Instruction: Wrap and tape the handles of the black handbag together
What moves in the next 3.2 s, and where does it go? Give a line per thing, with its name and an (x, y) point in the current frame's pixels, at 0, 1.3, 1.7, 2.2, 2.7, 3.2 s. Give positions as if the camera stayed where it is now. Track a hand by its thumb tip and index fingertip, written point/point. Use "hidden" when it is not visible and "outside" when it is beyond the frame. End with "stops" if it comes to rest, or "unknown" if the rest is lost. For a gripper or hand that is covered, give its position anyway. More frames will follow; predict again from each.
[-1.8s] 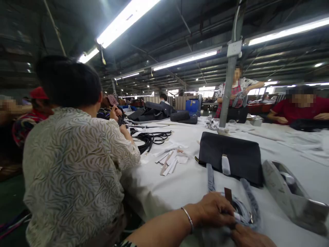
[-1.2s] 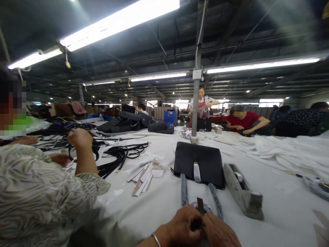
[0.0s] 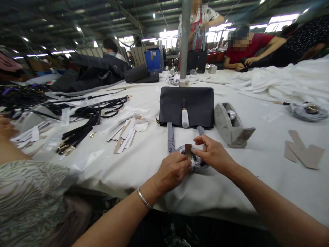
white and brown paper strip: (189, 154) (190, 164) (189, 165) (190, 164) stops
left hand: (192, 167)/(192, 164) (190, 158)/(187, 158) (188, 154)/(186, 153) (186, 154)/(187, 150) (190, 159)/(190, 160) (192, 166)/(193, 160)
right hand: (193, 150)/(193, 144) (191, 151)/(188, 153) (190, 149)/(189, 154) (194, 157)/(189, 153) (192, 157)/(192, 156) (192, 151)/(190, 154)

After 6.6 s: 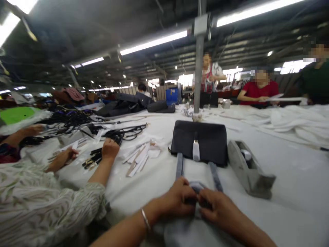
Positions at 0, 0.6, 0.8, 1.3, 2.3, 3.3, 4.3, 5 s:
black handbag with wrapped handles: (198, 146) (200, 145) (200, 146) (199, 145) (194, 142) (195, 143) (190, 144) (191, 144)
white and brown paper strip: hidden (201, 207) (201, 207) (199, 206) (203, 204) (203, 204) (197, 183) (196, 184)
piece of clear tape: hidden hidden hidden hidden (252, 161) (265, 193) (198, 186) hidden
left hand: (194, 213)/(201, 209) (199, 212)/(198, 204) (200, 215)/(202, 201) (199, 214)/(199, 202) (199, 210)/(203, 204) (200, 209)/(203, 202) (199, 190)/(193, 186) (197, 189)/(194, 187)
right hand: (207, 209)/(202, 207) (208, 211)/(202, 201) (210, 211)/(202, 200) (209, 193)/(208, 192) (254, 162)/(258, 165) (267, 190)/(272, 198) (198, 187)/(203, 199) (196, 191)/(200, 192)

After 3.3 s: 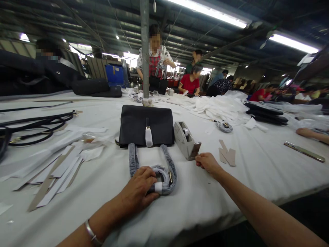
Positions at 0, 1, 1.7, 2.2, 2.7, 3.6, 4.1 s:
white and brown paper strip: (158, 187) (151, 171) (151, 173) (149, 177) (145, 171) (150, 174) (147, 181)
piece of clear tape: (196, 158) (152, 174) hidden hidden hidden hidden hidden
left hand: (156, 194)/(158, 186) (154, 177)/(148, 176) (152, 178)/(149, 176) (152, 179)/(150, 179) (147, 170)/(150, 172) (153, 181)/(150, 175) (152, 186)/(147, 183)
right hand: (198, 155)/(200, 160) (153, 176)/(158, 184) (151, 181)/(155, 179) (155, 182)/(153, 176) (153, 173)/(155, 173) (152, 174)/(151, 170) (148, 181)/(144, 178)

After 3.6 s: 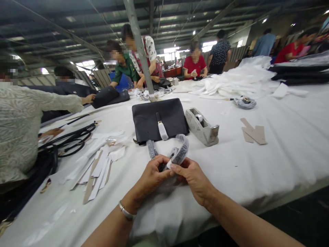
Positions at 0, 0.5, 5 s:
black handbag with wrapped handles: (160, 125) (154, 127) (190, 87)
left hand: (175, 170)/(171, 166) (175, 176)/(169, 173) (179, 132)/(175, 130)
right hand: (172, 164)/(170, 161) (170, 171)/(166, 169) unknown

